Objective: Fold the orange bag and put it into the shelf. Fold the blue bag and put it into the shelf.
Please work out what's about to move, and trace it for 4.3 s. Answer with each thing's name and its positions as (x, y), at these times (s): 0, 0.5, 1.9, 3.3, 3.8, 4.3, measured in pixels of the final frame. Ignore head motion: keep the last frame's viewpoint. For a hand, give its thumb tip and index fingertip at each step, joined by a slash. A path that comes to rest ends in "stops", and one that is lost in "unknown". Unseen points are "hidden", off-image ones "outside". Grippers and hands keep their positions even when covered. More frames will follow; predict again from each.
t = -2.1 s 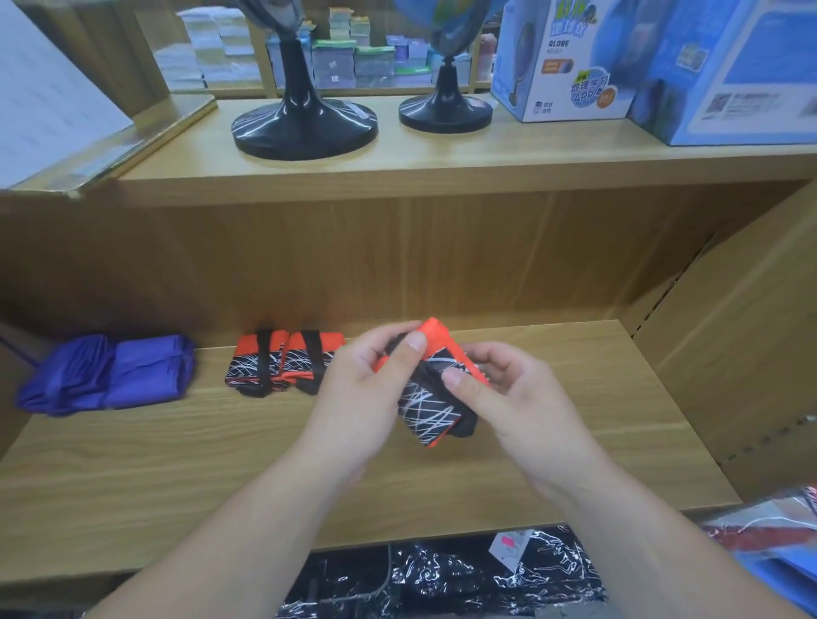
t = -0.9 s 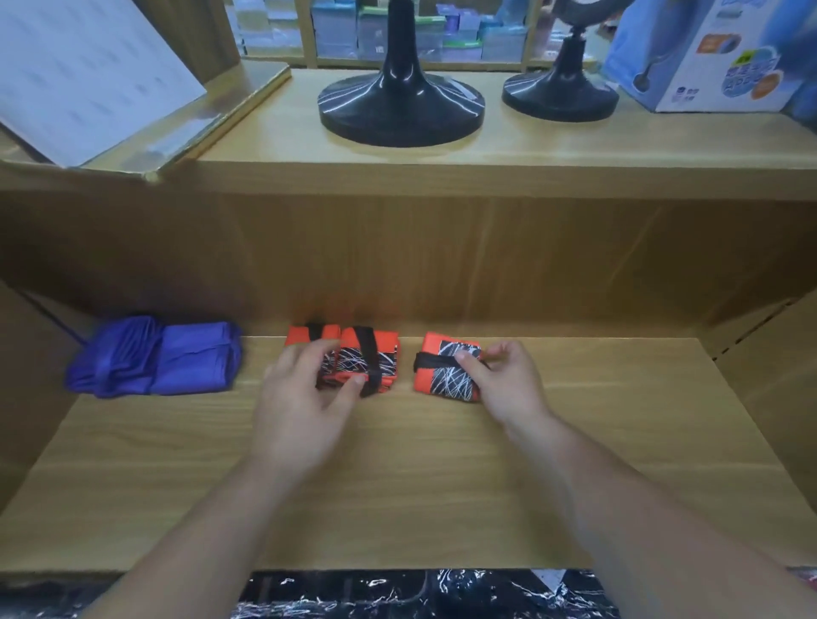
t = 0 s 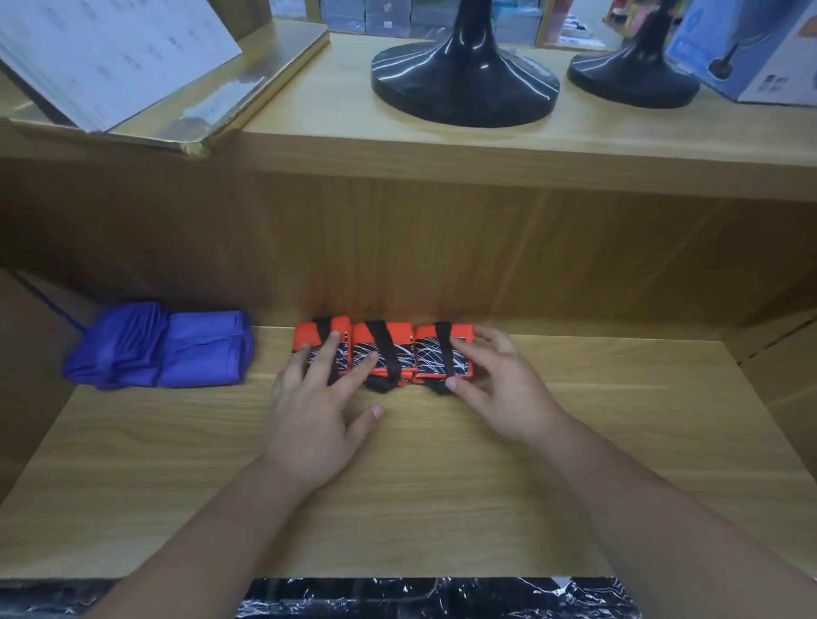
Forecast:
left hand: (378, 407)/(370, 359) (371, 408)/(372, 354) outside outside outside outside
right hand: (449, 383)/(450, 342) (452, 374)/(459, 337) outside outside outside outside

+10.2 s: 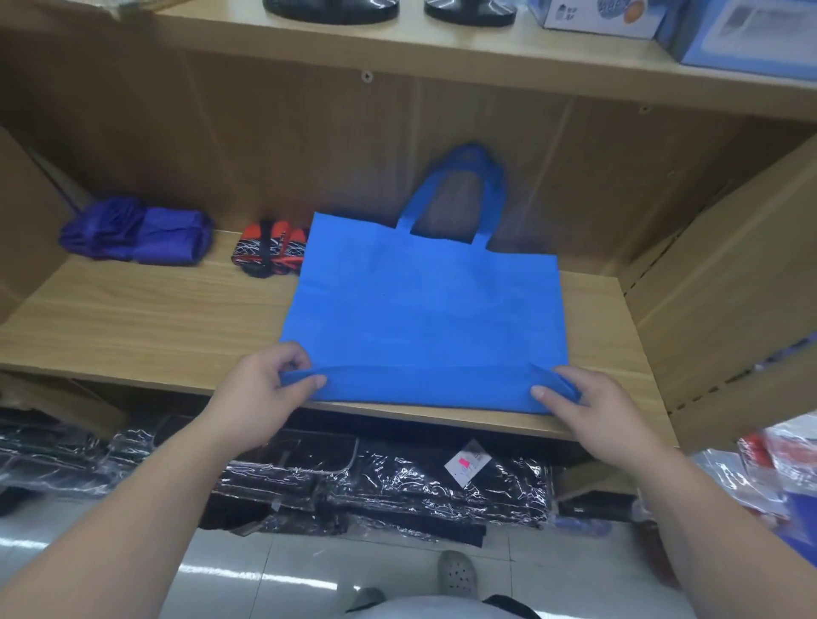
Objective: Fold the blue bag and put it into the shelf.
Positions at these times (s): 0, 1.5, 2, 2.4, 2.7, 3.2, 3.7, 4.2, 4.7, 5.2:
blue tote bag: (428, 319) (422, 336) (420, 346) (418, 345) (421, 347) (421, 347) (419, 351) (420, 365) stops
left hand: (318, 376)/(300, 384) (296, 400)/(298, 374) (302, 355)/(287, 348) (314, 350)/(281, 331) (307, 355)/(294, 327) (307, 342)/(293, 325) (308, 360)/(300, 358) (290, 385)/(294, 366) (295, 361)/(267, 350) (303, 349)/(268, 355)
right hand: (529, 385)/(539, 397) (543, 418)/(541, 397) (531, 362)/(550, 354) (530, 374)/(537, 360) (527, 381)/(529, 347) (535, 372)/(537, 353) (524, 379)/(525, 370) (557, 406)/(553, 388) (536, 350)/(553, 340) (467, 375)/(436, 356)

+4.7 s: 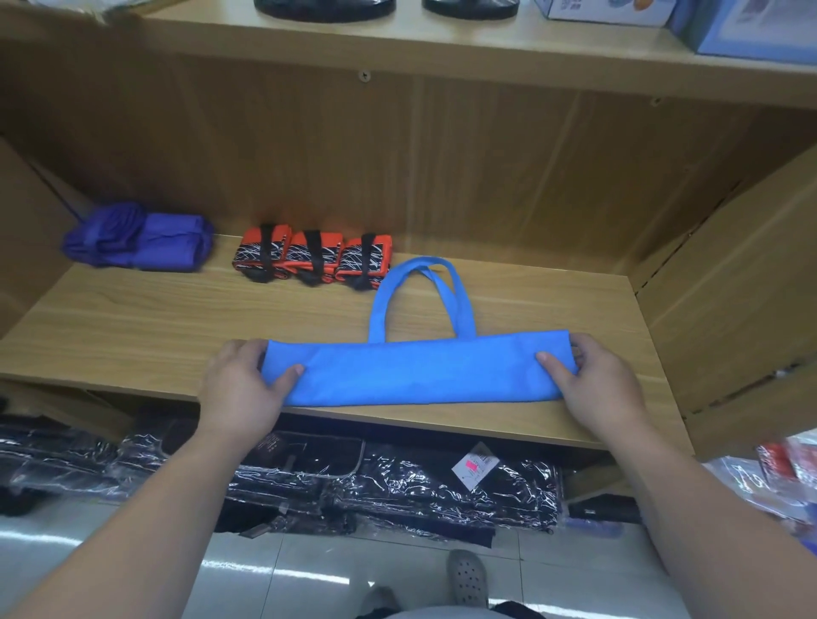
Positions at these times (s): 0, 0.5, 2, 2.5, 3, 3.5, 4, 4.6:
blue tote bag: (419, 370) (419, 372) (388, 360) (403, 341) (421, 342) (440, 348) (445, 365) (444, 373)
left hand: (296, 368)/(268, 356) (304, 355)/(269, 362) (322, 328)/(313, 311) (324, 297)/(329, 257) (449, 380)/(461, 336) (494, 439)/(484, 359) (463, 416)/(463, 377) (428, 362)/(435, 349)
right hand: (542, 353)/(560, 342) (471, 381)/(439, 361) (362, 436)/(373, 363) (489, 405)/(469, 372) (517, 353)/(507, 323) (493, 388)/(478, 344) (488, 432)/(470, 378) (443, 350)/(452, 356)

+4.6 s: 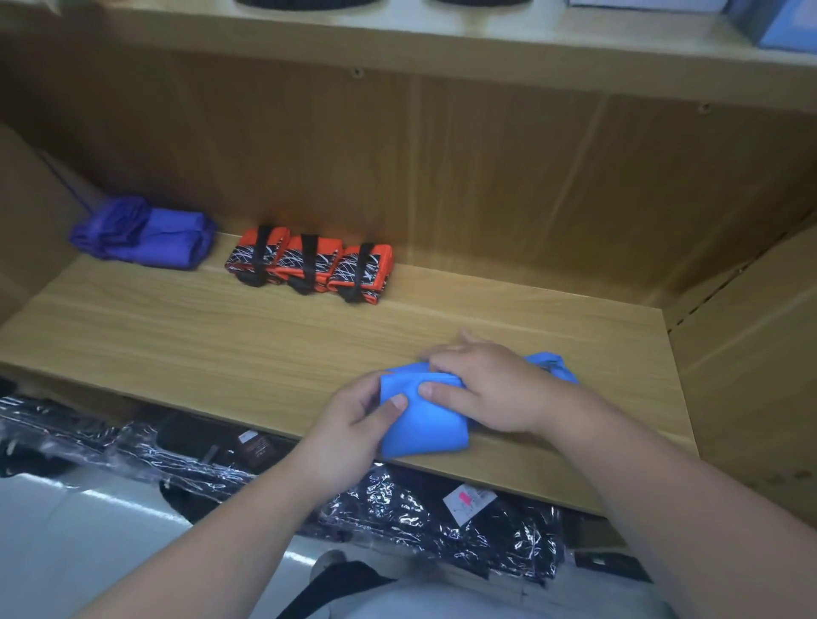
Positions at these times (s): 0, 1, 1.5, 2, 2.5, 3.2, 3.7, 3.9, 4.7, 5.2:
blue tote bag: (423, 411) (413, 417) (420, 412) (377, 368) (379, 322) (409, 386) (396, 365) (412, 373) (396, 359) (392, 314)
left hand: (404, 397)/(417, 381) (403, 383)/(389, 375) (422, 383)/(421, 377) (366, 342)/(363, 328) (360, 294)/(361, 282) (393, 354)/(396, 337) (378, 338)/(376, 321) (392, 344)/(393, 331) (387, 350)/(389, 316) (377, 295)/(374, 269)
right hand: (422, 386)/(437, 390) (415, 405)/(440, 390) (430, 395)/(453, 385) (477, 389)/(478, 374) (465, 432)/(497, 426) (551, 286)/(497, 291) (545, 317)/(541, 296) (554, 330)/(545, 307) (515, 310)/(524, 315) (487, 360)/(502, 377)

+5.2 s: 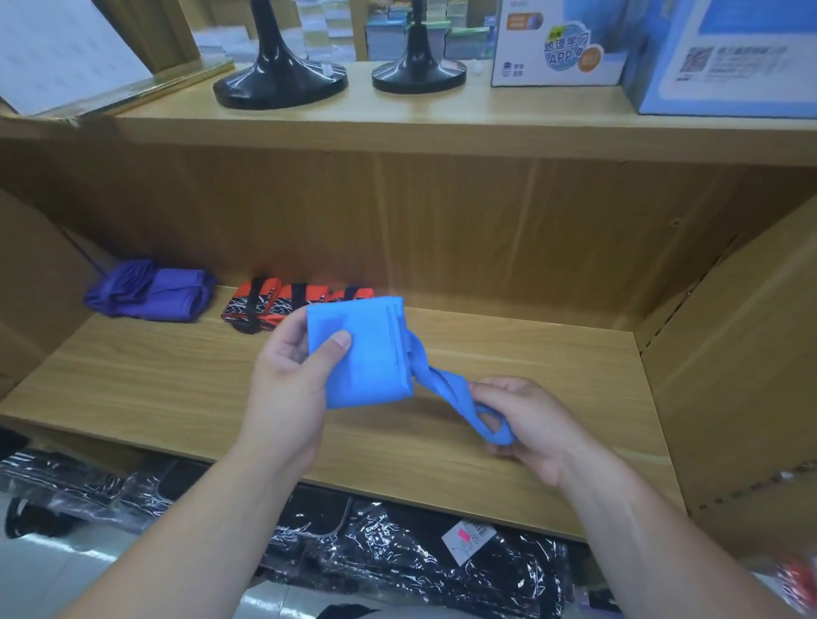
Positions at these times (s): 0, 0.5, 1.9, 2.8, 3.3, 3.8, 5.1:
blue tote bag: (361, 352) (391, 411) (408, 407) (372, 364) (399, 408) (417, 386) (429, 398)
left hand: (345, 336)/(342, 313) (381, 397)/(379, 368) (420, 375)/(431, 371) (354, 336)/(357, 324) (386, 379)/(396, 358) (407, 375)/(409, 361) (413, 389)/(419, 358)
right hand: (454, 390)/(467, 406) (491, 351)/(513, 367) (457, 395)/(461, 408) (524, 370)/(487, 373) (482, 359)/(476, 353) (518, 352)/(503, 330) (520, 360)/(511, 355)

